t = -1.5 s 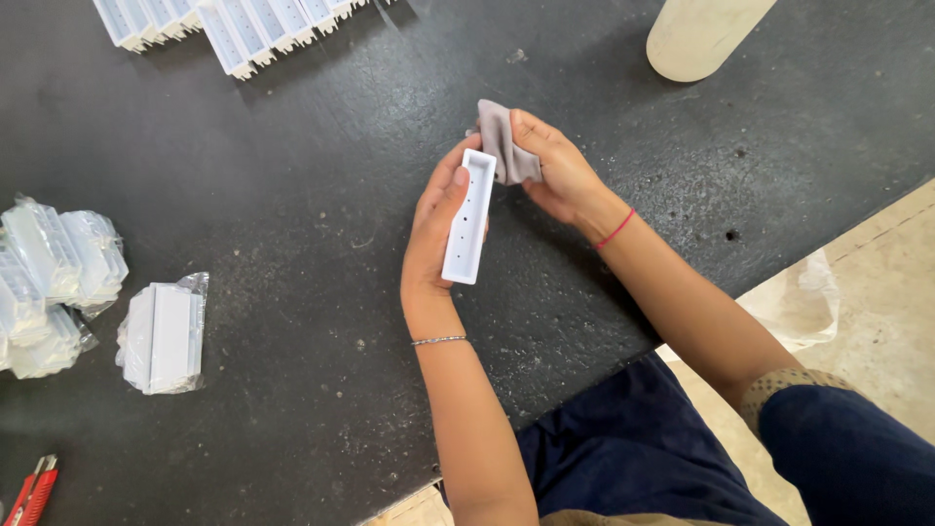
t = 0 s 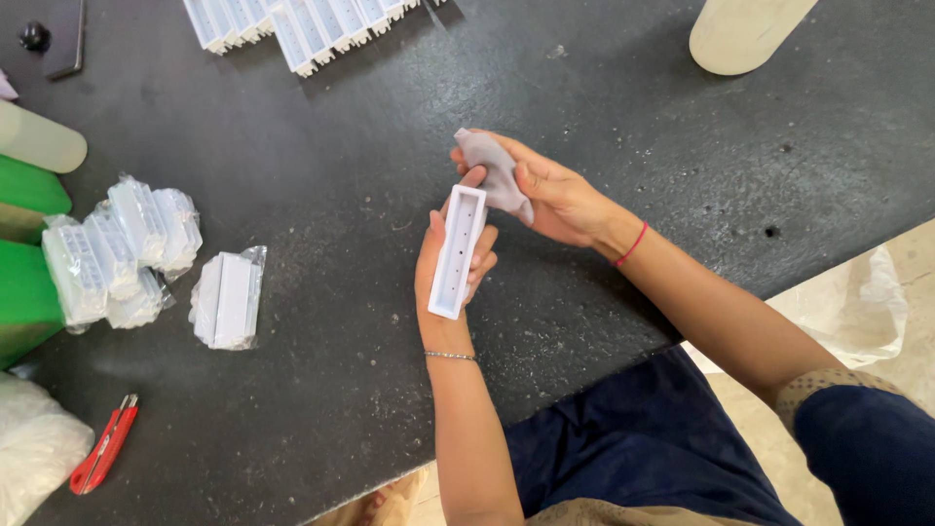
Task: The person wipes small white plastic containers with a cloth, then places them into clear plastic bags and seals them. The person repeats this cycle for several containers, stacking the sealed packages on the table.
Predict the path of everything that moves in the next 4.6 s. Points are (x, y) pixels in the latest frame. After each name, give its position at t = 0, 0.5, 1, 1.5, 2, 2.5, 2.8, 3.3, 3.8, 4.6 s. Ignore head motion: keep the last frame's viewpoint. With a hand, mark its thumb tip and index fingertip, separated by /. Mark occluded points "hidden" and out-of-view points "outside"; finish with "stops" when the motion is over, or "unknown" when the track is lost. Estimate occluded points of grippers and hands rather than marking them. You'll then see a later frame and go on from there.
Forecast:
white rectangular plastic container: (457, 251) (473, 227) (480, 227) (438, 222) (408, 229) (404, 229) (407, 225) (394, 230) (398, 212) (368, 221)
small grey cloth: (494, 172) (534, 127) (491, 161) (470, 246) (465, 315) (471, 234) (483, 203) (492, 185) (505, 117) (500, 109)
left hand: (423, 212)/(481, 171) (440, 188)/(465, 159) (457, 191)/(468, 175) (400, 195)/(412, 175) (373, 201)/(406, 188) (364, 204)/(408, 180) (365, 207)/(397, 176) (382, 210)/(393, 169) (355, 216)/(362, 185) (344, 231)/(327, 217)
right hand: (524, 170)/(468, 136) (534, 122)/(525, 83) (511, 180)/(489, 150) (501, 249)/(458, 247) (495, 308)/(458, 316) (497, 235)/(469, 223) (498, 203)/(478, 184) (503, 185)/(488, 162) (507, 115)/(500, 87) (504, 113)/(497, 89)

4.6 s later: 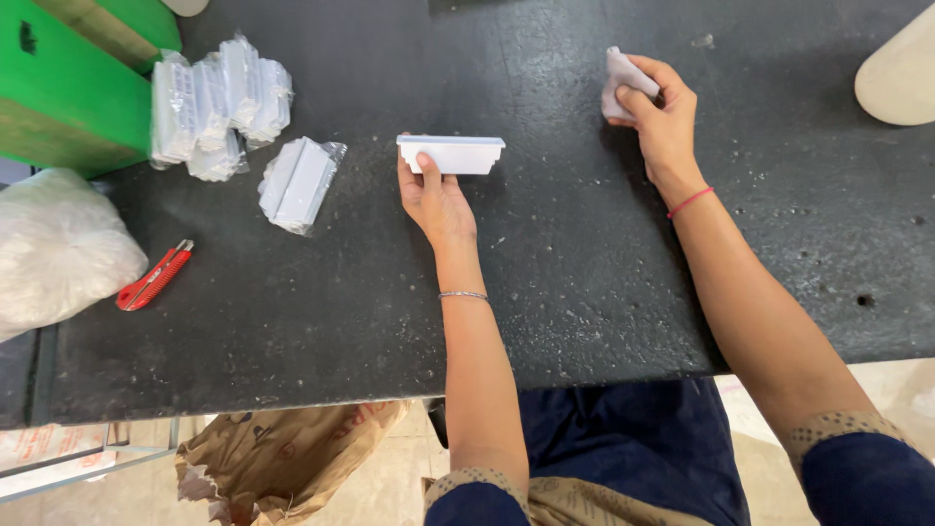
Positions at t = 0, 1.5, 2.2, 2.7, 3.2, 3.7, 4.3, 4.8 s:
white rectangular plastic container: (451, 153) outside outside outside outside outside outside hidden
small grey cloth: (624, 82) (618, 76) (694, 51) (791, 68) (815, 71) stops
clear plastic bag: (299, 184) (307, 158) (470, 152) (533, 156) (529, 163) (531, 159) (538, 157) (532, 173)
white rectangular plastic container: (308, 187) (314, 157) (474, 156) (538, 161) (533, 168) hidden hidden (536, 177)
white rectangular plastic container: (280, 178) hidden (464, 145) (528, 148) (520, 158) hidden hidden hidden
left hand: (422, 157)/(409, 138) (296, 135)/(237, 147) (469, 163)/(445, 150) (529, 167)/(511, 150) (546, 165)/(531, 144) (543, 170)/(534, 145) (559, 160)/(545, 146) (526, 161)/(529, 149)
right hand: (621, 90)/(623, 61) (620, 79)/(617, 54) (695, 54)/(695, 24) (799, 65)/(811, 25) (559, 153)/(550, 137) (551, 164)/(547, 144) (555, 144)/(554, 138) (560, 155)/(551, 142)

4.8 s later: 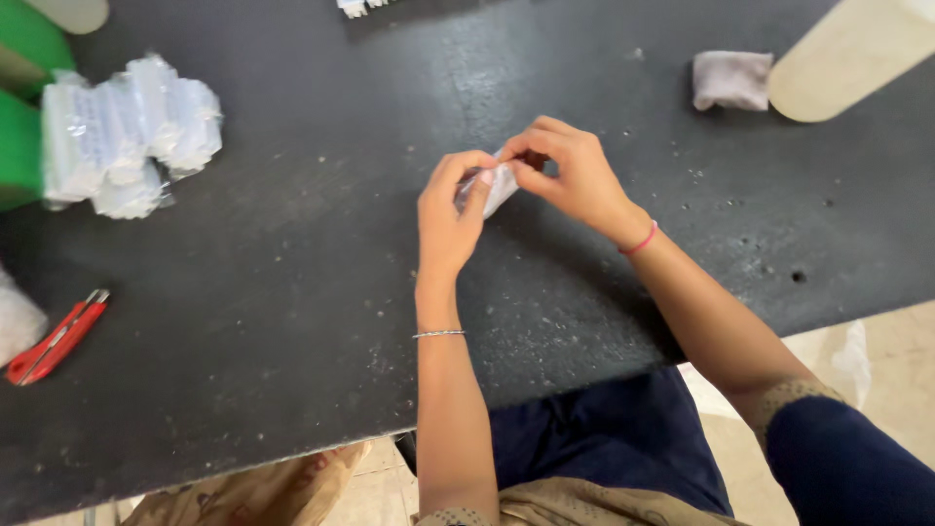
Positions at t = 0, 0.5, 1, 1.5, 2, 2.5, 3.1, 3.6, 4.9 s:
clear plastic bag: (494, 186) (485, 189) (498, 186) (503, 187) (503, 188) (497, 198) (495, 205) (500, 201) (498, 192)
white rectangular plastic container: (498, 190) (488, 193) (501, 191) (506, 195) (505, 196) (501, 203) (495, 211) (501, 208) (505, 198)
white rectangular plastic container: hidden (477, 187) (490, 179) (498, 181) (498, 182) hidden hidden hidden (489, 185)
left hand: (485, 175)/(486, 163) (507, 186)/(486, 180) (487, 191)/(476, 185) (491, 184)/(485, 179) (486, 184)/(488, 170) (488, 184)/(480, 180) (488, 189)/(483, 183) (492, 188)/(492, 183) (496, 187)/(488, 173)
right hand: (517, 167)/(507, 155) (516, 168)/(506, 159) (512, 191)/(500, 160) (505, 195)/(503, 174) (505, 199)/(503, 170) (507, 188)/(500, 175) (497, 191)/(506, 181) (497, 185)/(508, 179) (512, 166)/(510, 161)

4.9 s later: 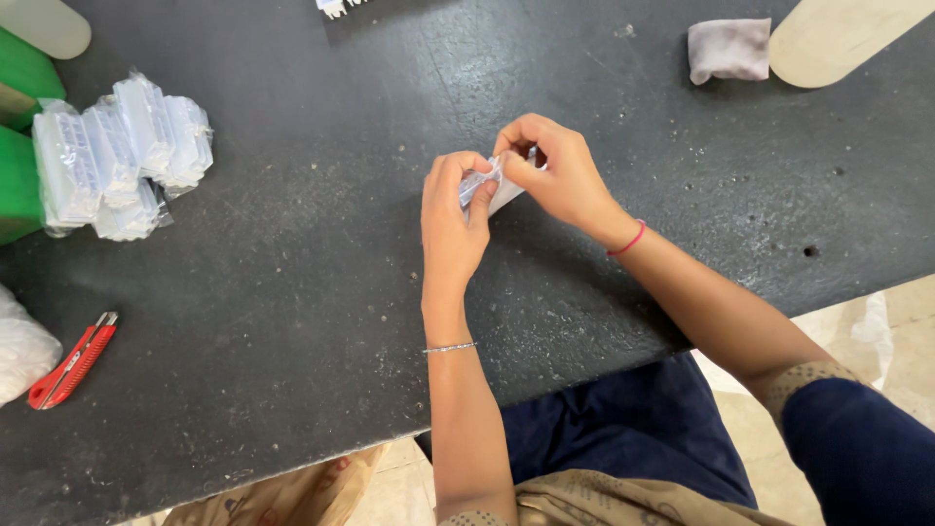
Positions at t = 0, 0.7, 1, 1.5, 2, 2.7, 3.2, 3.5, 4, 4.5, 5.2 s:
clear plastic bag: (494, 184) (499, 185) (502, 180) (495, 196) (488, 190) (493, 192) (491, 187) (492, 185) (519, 170) (504, 173) (499, 160)
white rectangular plastic container: (501, 190) (506, 191) (509, 185) (500, 201) (495, 199) (501, 204) (502, 199) (501, 197) (528, 176) (509, 187) (509, 194)
white rectangular plastic container: (484, 178) (490, 178) (493, 173) (488, 188) (480, 183) (484, 192) (482, 186) (483, 184) (513, 162) (501, 164) (500, 176)
left hand: (491, 180)/(481, 166) (497, 185)/(484, 164) (494, 187)/(483, 166) (483, 190)/(479, 176) (449, 171)/(448, 169) (458, 183)/(447, 175) (483, 196)/(457, 187) (453, 195)/(450, 192) (503, 173)/(493, 165) (439, 177)/(437, 177) (429, 154)/(430, 152)
right hand: (507, 156)/(504, 151) (510, 150)/(507, 155) (525, 131)/(521, 126) (506, 178)/(505, 166) (510, 185)/(506, 175) (524, 178)/(516, 169) (503, 181)/(501, 166) (515, 165)/(512, 153) (529, 152)/(528, 141) (539, 143)/(543, 132) (554, 84)/(560, 67)

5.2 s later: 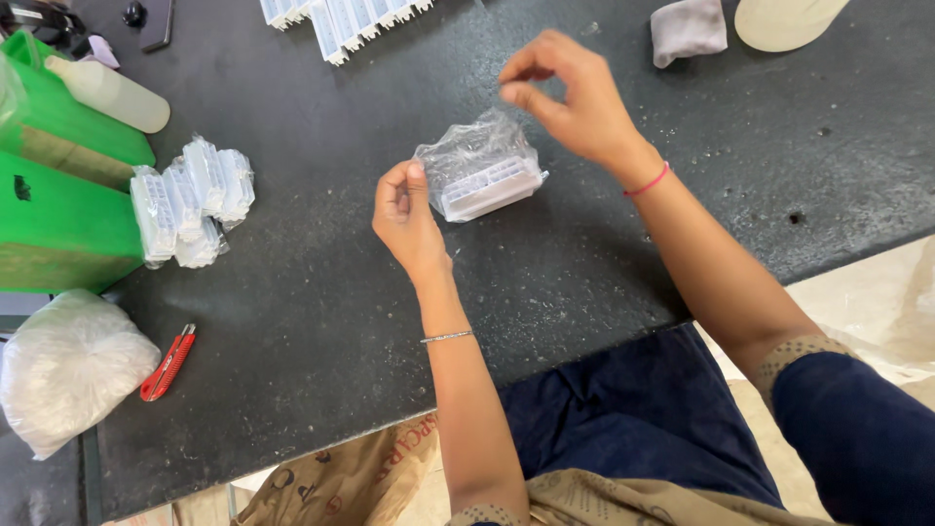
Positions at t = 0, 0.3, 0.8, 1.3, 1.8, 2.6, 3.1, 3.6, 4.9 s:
clear plastic bag: (481, 165) (467, 178) (476, 177) (471, 162) (485, 173) (464, 180) (486, 194) (522, 208) (456, 212)
white rectangular plastic container: (492, 194) (484, 199) (480, 203) (468, 179) (481, 184) (591, 95) (580, 113) stops
white rectangular plastic container: (484, 180) (472, 185) (477, 174) (448, 186) (457, 191) (441, 202) (459, 201) (491, 218) (544, 143)
left hand: (415, 168)/(418, 166) (419, 158)/(423, 155) (411, 175)/(405, 162) (422, 179)/(457, 161) (430, 180)/(452, 157) (397, 197)/(422, 173) (416, 189)/(425, 165) (459, 187)/(466, 185) (377, 218)/(391, 217)
right hand: (505, 92)/(507, 76) (458, 165)/(458, 134) (444, 149)/(451, 134) (492, 120)/(435, 95) (495, 169)/(483, 139) (611, 108)/(639, 76) (541, 193)/(522, 180) (487, 224)/(501, 196) (486, 167)/(477, 89)

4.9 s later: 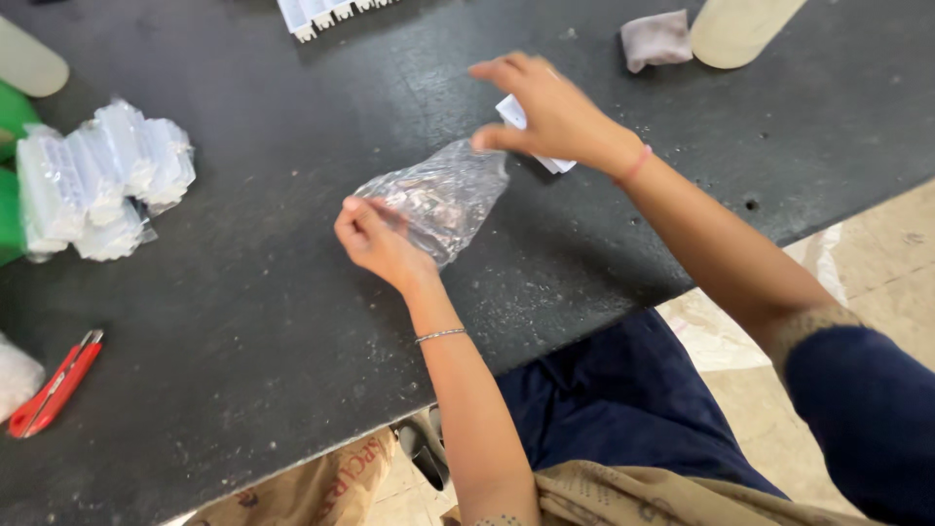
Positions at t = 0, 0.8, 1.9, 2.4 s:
clear plastic bag: (435, 200) (466, 154) (457, 168) (453, 170)
bunch of bagged white containers: (70, 178) (70, 178) (98, 182) (305, 237)
left hand: (351, 203)/(364, 204) (438, 165)/(443, 156) (172, 205)/(35, 181) (333, 268)/(250, 216)
right hand: (478, 151)/(471, 73) (448, 157)/(446, 145) (446, 175)/(442, 166) (442, 174)/(439, 165)

